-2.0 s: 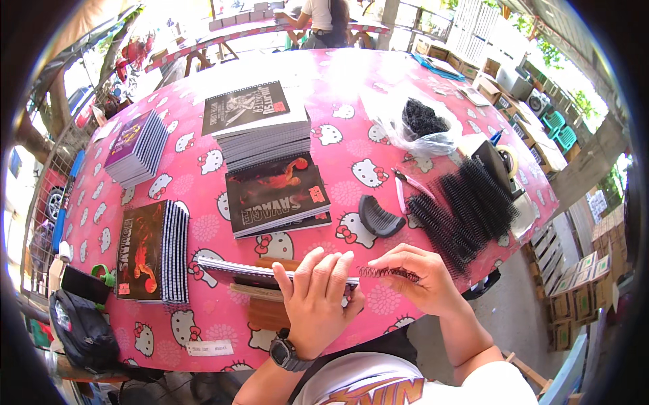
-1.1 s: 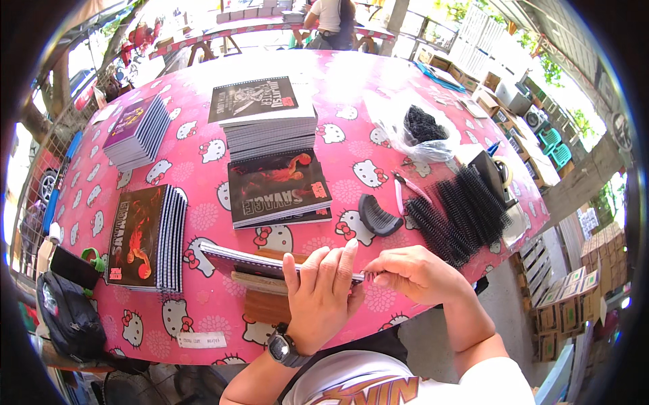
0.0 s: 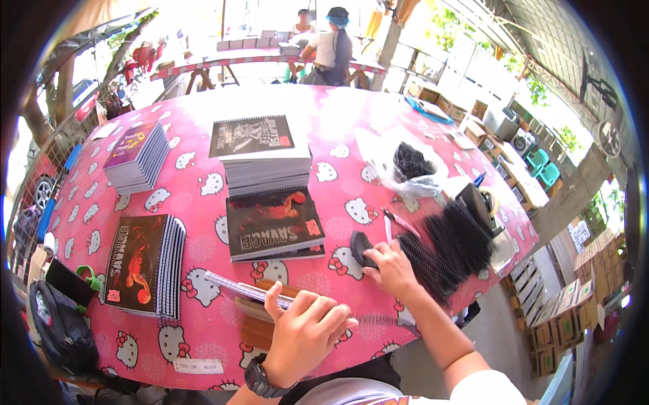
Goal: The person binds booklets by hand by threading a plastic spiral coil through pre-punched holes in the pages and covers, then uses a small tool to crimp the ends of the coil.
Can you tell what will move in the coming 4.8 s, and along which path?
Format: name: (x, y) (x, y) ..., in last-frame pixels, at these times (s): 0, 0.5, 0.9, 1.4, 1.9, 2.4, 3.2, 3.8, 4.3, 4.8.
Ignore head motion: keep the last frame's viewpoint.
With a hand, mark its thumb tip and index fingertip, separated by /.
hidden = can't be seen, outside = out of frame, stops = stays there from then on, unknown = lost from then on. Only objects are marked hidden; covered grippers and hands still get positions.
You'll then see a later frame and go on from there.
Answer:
black Savage booklet: (264, 297) (261, 294) (258, 294) (312, 302) (262, 302) (255, 297) (279, 302) (290, 309) (290, 292) (292, 292)
black spiral coil: (383, 320) (382, 318) (387, 314) (396, 315) (364, 303) (378, 299) (367, 300) (362, 307) (343, 291) (315, 287)
curved black rubber tool: (362, 249) (347, 255) (342, 281) (369, 296) (354, 279) (356, 280) (355, 283) (347, 282) (334, 263) (307, 260)
left hand: (351, 321)/(348, 309) (349, 319)/(343, 314) (350, 316)/(339, 309) (327, 314)/(318, 304) (328, 311)/(323, 296) (325, 303)/(321, 295) (319, 304)/(317, 299) (289, 311)/(283, 296) (264, 287)/(220, 243) (263, 282)/(241, 260)
right hand: (363, 270)/(369, 253) (343, 265)/(356, 247) (338, 293)/(345, 272) (399, 307)/(355, 302) (371, 299)/(348, 284) (378, 285)/(343, 278) (368, 295)/(340, 281) (351, 303)/(334, 291) (337, 286)/(325, 271) (323, 270)/(313, 260)

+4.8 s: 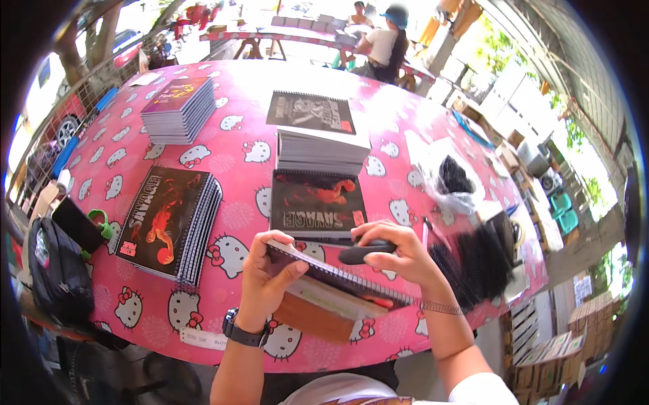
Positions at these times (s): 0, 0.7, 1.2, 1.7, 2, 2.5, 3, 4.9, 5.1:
black Savage booklet: (337, 281) (331, 277) (332, 277) (338, 281) (384, 303) (402, 320) (252, 233) (182, 214) (182, 214)
black spiral coil: (363, 281) (352, 275) (351, 275) (351, 277) (392, 300) (411, 325) (247, 185) (149, 205) (149, 205)
curved black rubber tool: (365, 252) (353, 242) (344, 233) (357, 230) (397, 255) (397, 249) stops
black Savage booklet: (316, 202) (316, 202) (316, 202) (316, 202) (316, 202) (316, 202) (316, 202) (357, 289) (354, 280)
left hand: (308, 266)/(288, 238) (279, 253)/(275, 230) (282, 253)/(279, 230) (278, 251)/(279, 234) (327, 284)/(331, 264) (401, 333)/(401, 320) (134, 244)/(149, 229) (273, 280)/(272, 264) (270, 274)/(266, 263)
right hand: (378, 266)/(363, 253) (355, 262)/(346, 247) (337, 243)/(326, 234) (351, 245)/(361, 225) (403, 279)/(410, 258) (400, 343)/(413, 320) (491, 254)/(493, 231) (398, 305)/(407, 298) (393, 300)/(400, 287)

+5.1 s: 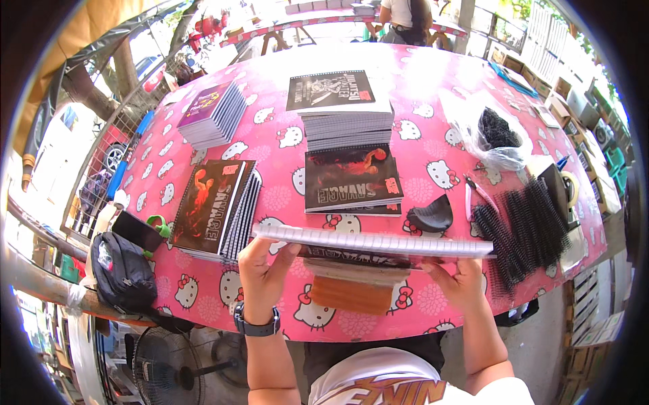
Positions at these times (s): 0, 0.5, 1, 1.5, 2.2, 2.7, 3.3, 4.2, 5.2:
black Savage booklet: (211, 206) (188, 207) (179, 197) (181, 189) (161, 177) (213, 214) stops
black spiral coil: (182, 204) (173, 189) (172, 187) (170, 186) (149, 164) (186, 199) stops
black Savage booklet: (371, 246) (335, 257) stops
left hand: (295, 246)/(290, 236) (147, 257)/(148, 249) (175, 234)/(170, 223) (174, 207)/(162, 193) (149, 175)/(142, 179) (176, 222)/(171, 219) (164, 245)/(171, 233) (165, 249)/(170, 234) (185, 255)/(172, 238)
right hand: (423, 267)/(429, 253) (366, 202)/(360, 199) (242, 185)/(243, 162) (232, 185)/(239, 170) (238, 186)/(242, 170) (242, 168)/(245, 159) (231, 168)/(236, 170) (225, 180)/(232, 169) (228, 171)/(238, 167)

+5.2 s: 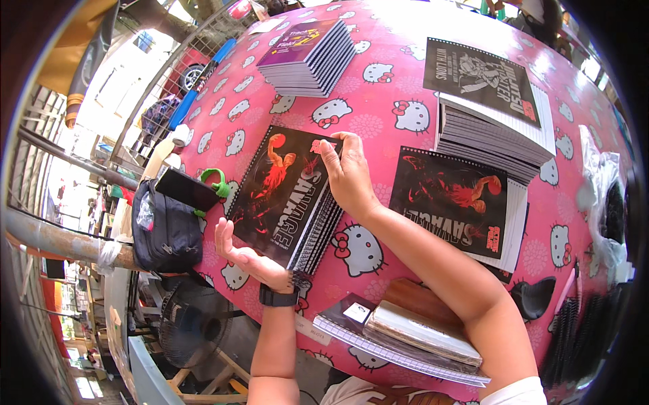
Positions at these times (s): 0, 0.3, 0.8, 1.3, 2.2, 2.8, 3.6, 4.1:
curved black rubber tool: (533, 298) (533, 298) (533, 298) (533, 298) (533, 298) (533, 298) (533, 298) (521, 284)
black Savage booklet: (396, 354) (396, 354) (396, 354) (421, 339) (434, 337) (426, 316) (412, 322) (419, 312)
black spiral coil: hidden hidden hidden hidden (588, 335) (511, 390) (492, 390) (496, 394)
left hand: (238, 257)/(226, 223) (200, 242)/(196, 223) (220, 220)/(222, 201) (335, 325)/(356, 268) (487, 393)/(510, 352) (487, 374)/(502, 356) (475, 382)/(484, 378) (478, 382)/(484, 376)
right hand: (320, 144)/(334, 137) (318, 145)/(334, 139) (324, 150)/(345, 121) (476, 402)/(486, 359) (593, 334)/(599, 323) (508, 390)/(513, 383) (502, 368)/(512, 340) (507, 299)/(536, 276)

